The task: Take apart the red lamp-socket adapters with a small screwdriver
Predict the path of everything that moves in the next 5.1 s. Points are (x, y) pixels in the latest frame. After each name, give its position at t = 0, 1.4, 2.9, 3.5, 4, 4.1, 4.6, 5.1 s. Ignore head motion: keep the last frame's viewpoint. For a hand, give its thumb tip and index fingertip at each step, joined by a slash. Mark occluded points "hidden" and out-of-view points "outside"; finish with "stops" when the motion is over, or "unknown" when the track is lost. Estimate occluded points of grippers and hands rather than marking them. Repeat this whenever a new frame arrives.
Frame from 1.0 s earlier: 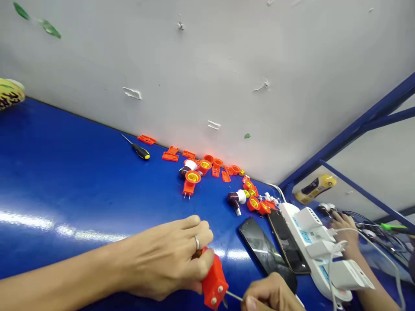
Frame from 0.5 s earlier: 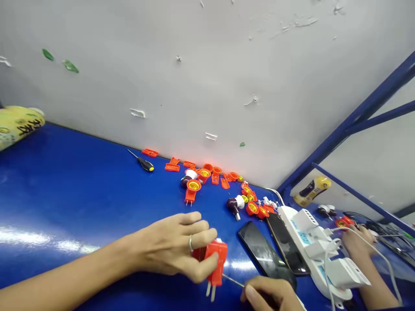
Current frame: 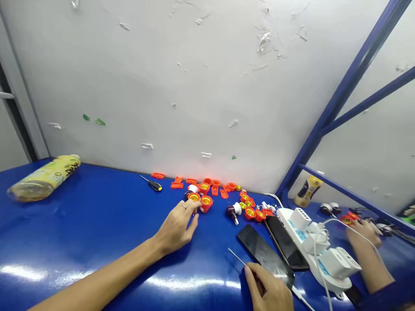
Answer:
red lamp-socket adapter: (193, 200) (189, 211) (209, 235) (211, 227) (215, 227) (213, 226) (238, 254) (244, 262)
small dark-handled screwdriver: (246, 267) (246, 274) (243, 273) (244, 272) (245, 271) (247, 268) (255, 237) (255, 239)
left hand: (196, 213)/(200, 206) (191, 214)/(190, 203) (201, 235)/(203, 217) (212, 225)/(206, 217) (215, 224)/(212, 216) (216, 224)/(214, 215) (240, 260)/(239, 245) (245, 269)/(245, 255)
right hand: (248, 270)/(244, 268) (241, 283)/(245, 269) (240, 277)/(243, 270) (239, 274)/(243, 271) (241, 275)/(243, 273) (245, 272)/(246, 271) (234, 240)/(233, 233) (237, 250)/(232, 242)

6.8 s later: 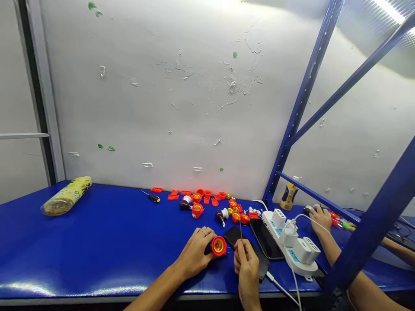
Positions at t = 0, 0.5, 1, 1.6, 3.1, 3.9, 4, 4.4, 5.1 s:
red lamp-socket adapter: (219, 246) (218, 248) (222, 255) (223, 256) (219, 254) stops
small dark-handled screwdriver: (241, 238) (243, 255) (231, 235) (230, 233) (222, 225) (216, 222) (216, 222) (217, 223) (221, 227)
left hand: (221, 251)/(218, 244) (220, 259)/(217, 250) (222, 268)/(217, 258) (222, 268)/(216, 260) (217, 265)/(215, 258) stops
right hand: (239, 240)/(232, 244) (240, 252)/(241, 258) (226, 226)/(234, 240) (222, 224)/(230, 237) (234, 205)/(226, 209) (221, 208)/(217, 217) (222, 207)/(217, 216) (218, 208)/(217, 219) (214, 208)/(220, 221)

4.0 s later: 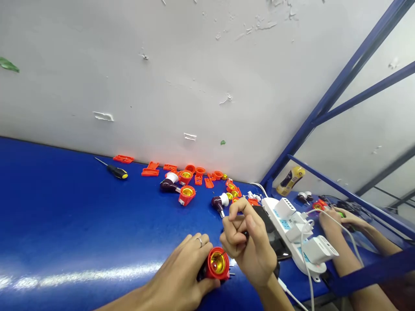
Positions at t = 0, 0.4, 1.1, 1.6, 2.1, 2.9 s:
small dark-handled screwdriver: (236, 242) (237, 244) (233, 238) (226, 239) (233, 242) (239, 249)
left hand: (217, 283)/(216, 272) (217, 282)/(215, 272) (216, 280)/(214, 268) (215, 283)/(214, 269) (214, 280)/(212, 270) (211, 270)/(216, 269)
right hand: (249, 213)/(234, 226) (242, 215)/(232, 229) (222, 204)/(229, 225) (220, 228)/(219, 224) (226, 226)/(228, 232) (233, 235)/(232, 231)

